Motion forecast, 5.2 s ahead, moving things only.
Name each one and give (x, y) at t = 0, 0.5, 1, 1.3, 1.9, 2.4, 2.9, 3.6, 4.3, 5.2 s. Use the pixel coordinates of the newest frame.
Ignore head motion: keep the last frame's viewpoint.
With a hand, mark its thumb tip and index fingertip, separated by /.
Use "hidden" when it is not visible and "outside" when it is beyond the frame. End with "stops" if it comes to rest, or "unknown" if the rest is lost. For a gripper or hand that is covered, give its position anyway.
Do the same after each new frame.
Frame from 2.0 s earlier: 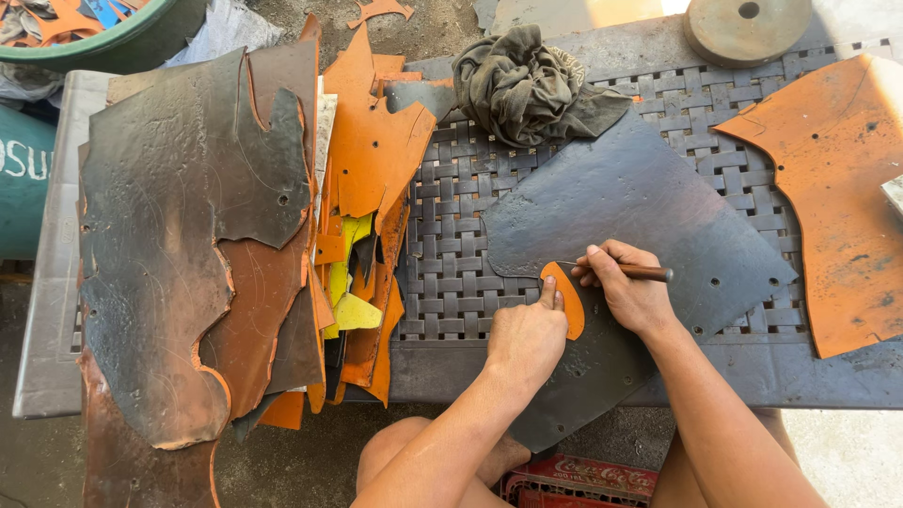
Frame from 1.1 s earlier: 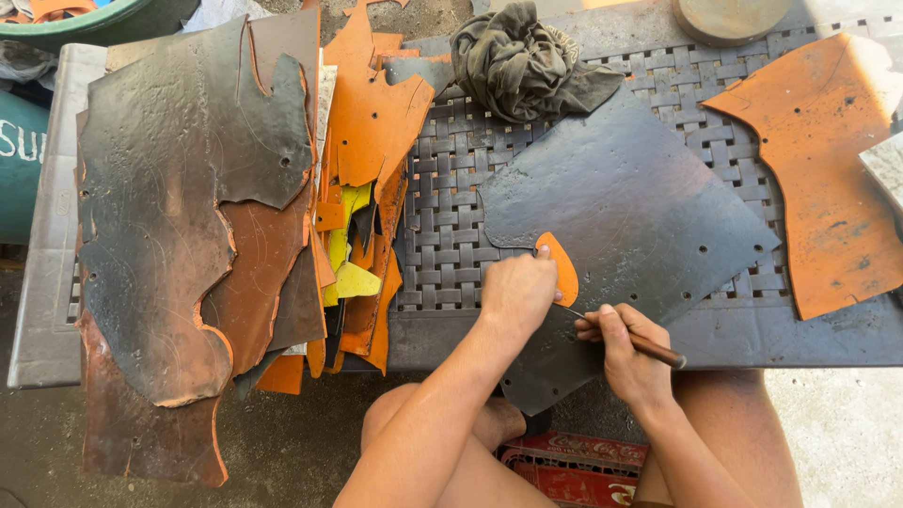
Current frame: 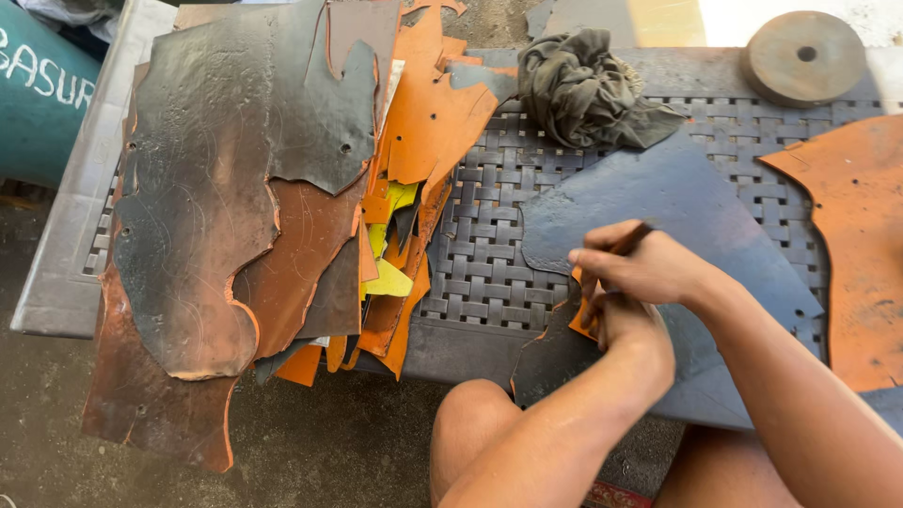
small curved orange template: (583, 308) (572, 319) (573, 317) (577, 301) (578, 298) (566, 325) (546, 317) (568, 352) (647, 415) (713, 353)
wooden-handled awl: (621, 246) (576, 257) (544, 284) (581, 215) (580, 205) (721, 294) (695, 354) (712, 328) (766, 313) (782, 407)
dark grey sheet with small holes: (656, 268) (656, 268) (656, 268) (656, 268) (656, 268) (656, 268) (656, 268) (634, 272) (606, 288) (612, 278)
left hand: (629, 340)/(614, 328) (616, 331)/(600, 322) (616, 332)/(597, 323) (617, 339)/(597, 331) (609, 339)/(595, 329) (600, 372)/(589, 367) (536, 350)/(534, 301) (548, 372)/(543, 347) (650, 439)/(633, 417) (663, 346)/(674, 339)
right hand: (576, 257)/(597, 276) (542, 280)/(577, 290) (536, 281)/(546, 271) (545, 225)/(575, 238) (553, 216)/(575, 234) (689, 277)/(688, 274) (649, 371)/(685, 325) (696, 311)/(724, 280) (751, 279)/(771, 260) (751, 374)/(760, 363)

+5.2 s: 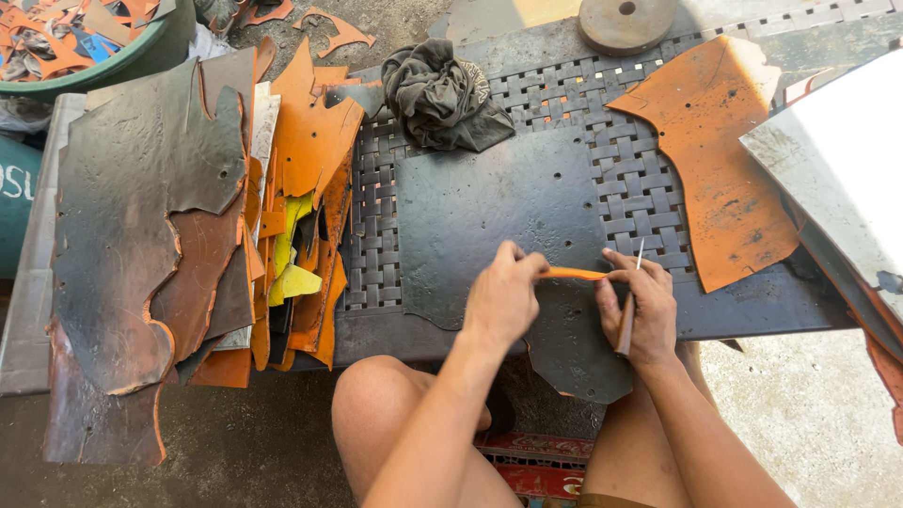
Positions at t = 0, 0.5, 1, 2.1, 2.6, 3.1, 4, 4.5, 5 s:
small curved orange template: (571, 272) (542, 333) (571, 308) (564, 272) stops
wooden-handled awl: (629, 305) (624, 302) (622, 300) (605, 297) stops
left hand: (533, 276)/(543, 269) (524, 290)/(538, 264) (537, 335)/(553, 288) (559, 309)/(558, 266) (557, 314)/(556, 266) (543, 313)/(554, 267) (555, 309)/(554, 269) stops
right hand: (600, 282)/(607, 271) (600, 288)/(603, 278) (599, 285)/(600, 278) (569, 292)/(582, 273) (568, 293)/(583, 276) (579, 295)/(579, 274) stops

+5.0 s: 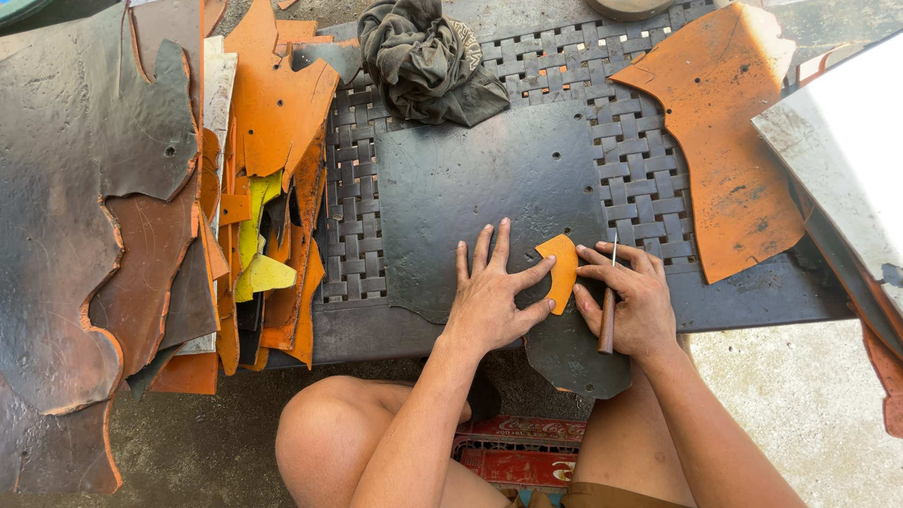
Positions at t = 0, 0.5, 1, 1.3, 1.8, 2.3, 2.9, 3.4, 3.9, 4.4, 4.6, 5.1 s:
small curved orange template: (562, 270) (562, 270) (561, 269) (561, 270) (562, 268) (567, 258) stops
wooden-handled awl: (608, 299) (609, 299) (609, 297) (609, 298) (608, 297) (630, 207) (574, 190) (572, 190) (633, 202) (629, 235) (636, 222) (634, 210)
left hand: (551, 309)/(553, 267) (552, 310)/(554, 263) (549, 322)/(555, 262) (548, 322)/(555, 263) (552, 302)/(558, 257) (548, 296)/(556, 266) (546, 297)/(558, 265) (544, 300)/(555, 265) (544, 296)/(558, 261) stops
right hand: (578, 293)/(580, 271) (579, 292)/(581, 271) (580, 291)/(581, 271) (580, 291)/(581, 271) (578, 290)/(581, 272) (588, 190)/(572, 214) (539, 195)/(552, 228) (535, 193)/(549, 225) (590, 188)/(586, 217) (590, 216)/(586, 235) (597, 203)/(584, 226) (595, 196)/(586, 224)

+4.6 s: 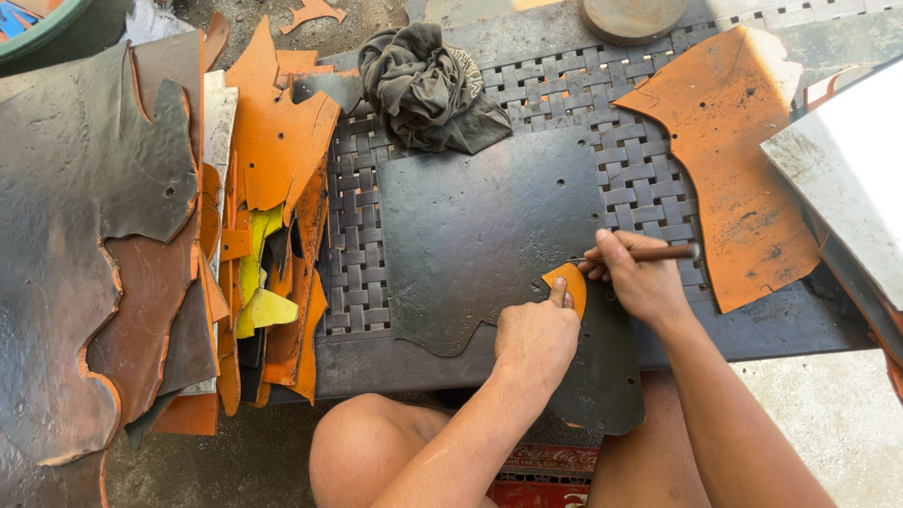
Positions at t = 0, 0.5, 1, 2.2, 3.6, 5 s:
small curved orange template: (571, 286) (571, 289) (570, 287) hidden (568, 321) (556, 367)
wooden-handled awl: (642, 254) (639, 241) (618, 371) (668, 405) (536, 263) (678, 331)
left hand: (551, 328)/(561, 292) (550, 326)/(562, 293) (557, 321)/(554, 310) (571, 319)/(580, 314) (604, 321)/(590, 313) (515, 387)/(509, 362)
right hand: (601, 235)/(589, 257) (599, 227)/(590, 254) (591, 322)/(601, 348) (643, 377)/(645, 373) (520, 286)/(550, 289) (659, 303)/(658, 295)

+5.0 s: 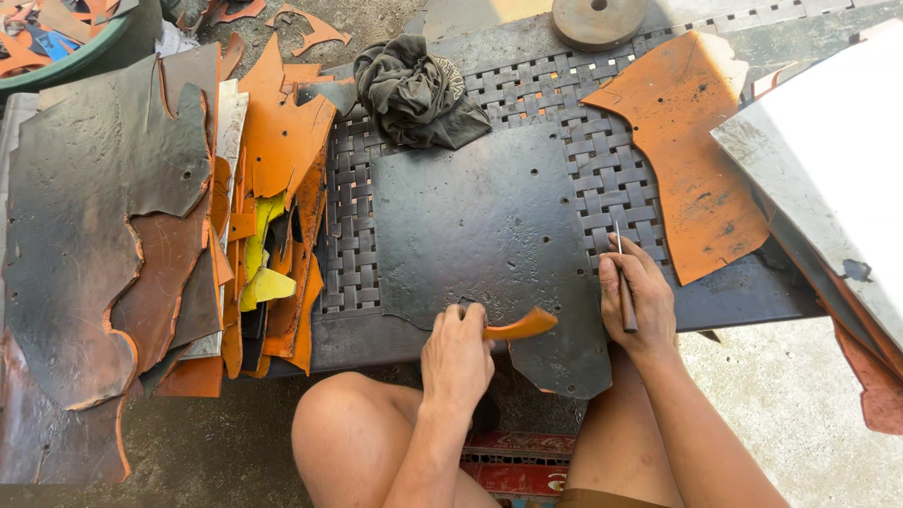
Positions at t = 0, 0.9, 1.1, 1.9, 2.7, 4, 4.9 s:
small curved orange template: (522, 326) (566, 318) (575, 308) (578, 306) stops
wooden-handled awl: (624, 285) (622, 364) (617, 359) (621, 354) (631, 354) (640, 276) (647, 405)
left hand: (485, 344)/(481, 322) (557, 339)/(559, 299) (564, 330)/(569, 290) (576, 337)/(564, 291) (572, 330)/(563, 289) (563, 330)/(564, 295) (564, 325)/(564, 300)
right hand: (606, 260)/(607, 255) (583, 368)/(588, 328) (578, 357)/(586, 328) (587, 354)/(591, 325) (585, 354)/(600, 324) (609, 257)/(596, 271) (619, 364)/(602, 364)

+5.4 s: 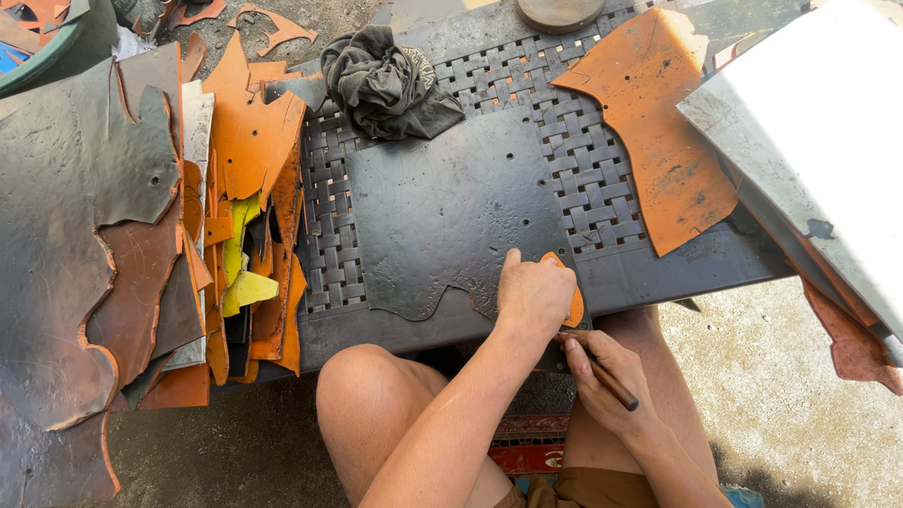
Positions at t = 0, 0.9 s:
small curved orange template: (571, 296) (556, 315)
wooden-handled awl: (602, 375) (563, 250)
left hand: (557, 311)/(549, 306) (559, 312)/(559, 290)
right hand: (571, 341)/(565, 336) (528, 262)/(544, 287)

